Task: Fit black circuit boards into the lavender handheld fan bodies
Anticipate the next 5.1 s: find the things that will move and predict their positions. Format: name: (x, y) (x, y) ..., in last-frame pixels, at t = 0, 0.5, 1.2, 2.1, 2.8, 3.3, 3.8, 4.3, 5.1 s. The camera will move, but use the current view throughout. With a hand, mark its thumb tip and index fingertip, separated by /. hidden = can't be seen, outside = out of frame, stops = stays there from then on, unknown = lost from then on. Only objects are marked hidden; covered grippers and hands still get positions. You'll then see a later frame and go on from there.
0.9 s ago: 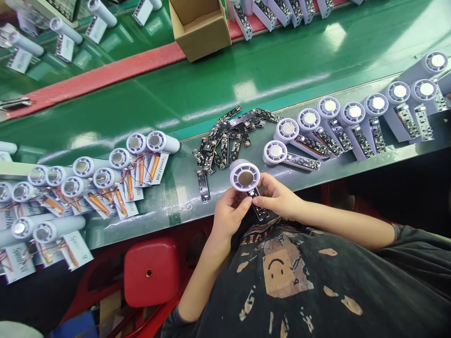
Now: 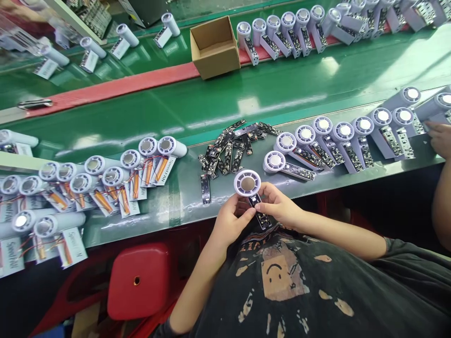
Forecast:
lavender handheld fan with circuit board: (253, 194) (252, 198) (236, 192) (250, 180) (269, 157) stops
lavender handheld fan with circuit board: (285, 165) (285, 165) (281, 167) (288, 171) (342, 171) (328, 169) (271, 192) (254, 203) (254, 205)
lavender handheld fan with circuit board: (295, 149) (295, 149) (295, 149) (295, 149) (295, 149) (295, 149) (299, 171) stops
left hand: (256, 208)/(251, 198) (255, 211)/(250, 199) (238, 200)/(242, 193) (258, 192)/(250, 180) (290, 183)/(282, 171) unknown
right hand: (253, 209)/(255, 194) (253, 212)/(254, 196) (290, 180)/(288, 169) (285, 190)/(283, 175) (332, 189)/(330, 171) (327, 184)/(314, 167) (311, 186)/(303, 176) (274, 236)/(256, 220) (268, 238)/(254, 223)

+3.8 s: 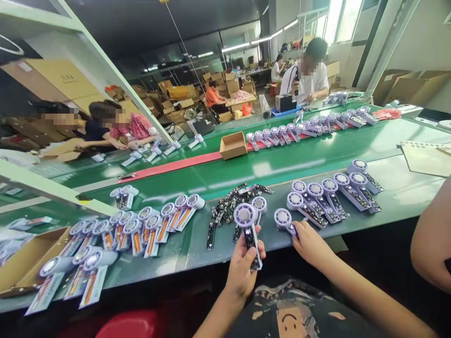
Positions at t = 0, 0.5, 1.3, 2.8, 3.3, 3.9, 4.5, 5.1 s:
lavender handheld fan with circuit board: (249, 230) (236, 239) (236, 241) (234, 243) (238, 242) stops
lavender handheld fan with circuit board: (286, 223) (272, 216) (272, 216) (253, 235) (256, 234) stops
left hand: (256, 248)/(257, 232) (245, 259)/(238, 238) (244, 261)/(241, 243) (242, 259)/(242, 241) (244, 259)/(243, 242) stops
right hand: (296, 236)/(289, 227) (251, 271)/(238, 253) (246, 272)/(237, 258) (254, 252)/(256, 235) (256, 252)/(259, 237) stops

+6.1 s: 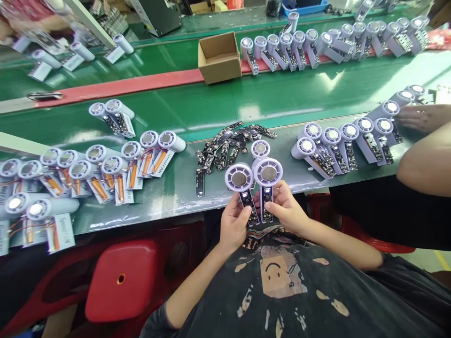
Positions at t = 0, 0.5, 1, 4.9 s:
lavender handheld fan with circuit board: (243, 190) (243, 189) (244, 190) (152, 224)
left hand: (250, 205)/(246, 188) (250, 205)/(246, 188) (251, 207)/(248, 189) (152, 233)/(169, 222)

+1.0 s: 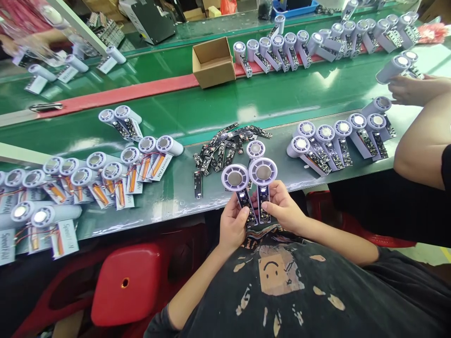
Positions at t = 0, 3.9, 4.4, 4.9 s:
lavender handheld fan with circuit board: (240, 190) (150, 225) (156, 221) (196, 205)
lavender handheld fan with circuit board: (263, 184) hidden hidden (313, 133)
left hand: (248, 206)/(244, 189) (150, 234)/(167, 223) (164, 223)/(173, 219) (203, 209)/(206, 206)

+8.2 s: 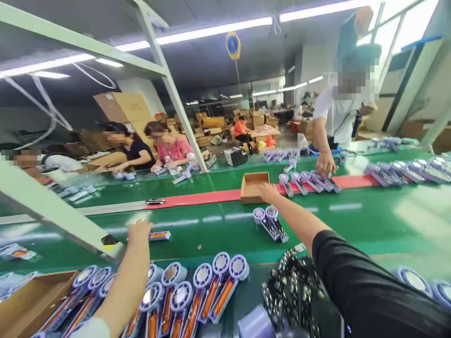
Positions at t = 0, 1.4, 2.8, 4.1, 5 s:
lavender handheld fan with circuit board: hidden outside (389, 330) (384, 333) (381, 335)
lavender handheld fan with circuit board: (256, 326) outside (348, 317) outside outside
left hand: (184, 234)/(188, 227) outside/(318, 337) outside outside outside
right hand: (256, 195)/(256, 188) outside outside outside outside

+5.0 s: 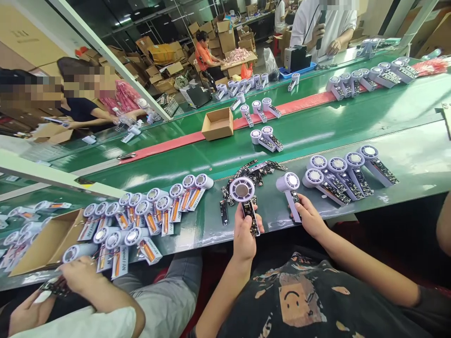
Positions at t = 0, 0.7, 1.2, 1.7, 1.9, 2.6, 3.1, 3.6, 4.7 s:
lavender handheld fan with circuit board: (246, 201) (251, 201) (251, 200) (264, 206) (264, 207) (268, 206) (269, 206) (265, 203) (288, 189)
left hand: (249, 214)/(251, 204) (256, 214)/(256, 205) (259, 217)/(257, 205) (268, 224)/(260, 205) (269, 227)/(260, 204) (274, 225)/(263, 203) (275, 226)/(264, 203) (270, 219)/(262, 203) (262, 186)/(263, 179)
right hand: (295, 203)/(290, 197) (295, 204)/(291, 197) (296, 200)/(297, 189) (265, 222)/(257, 200) (263, 223)/(257, 207) (269, 221)/(260, 203) (270, 222)/(262, 205) (274, 216)/(268, 199) (302, 217)/(295, 211)

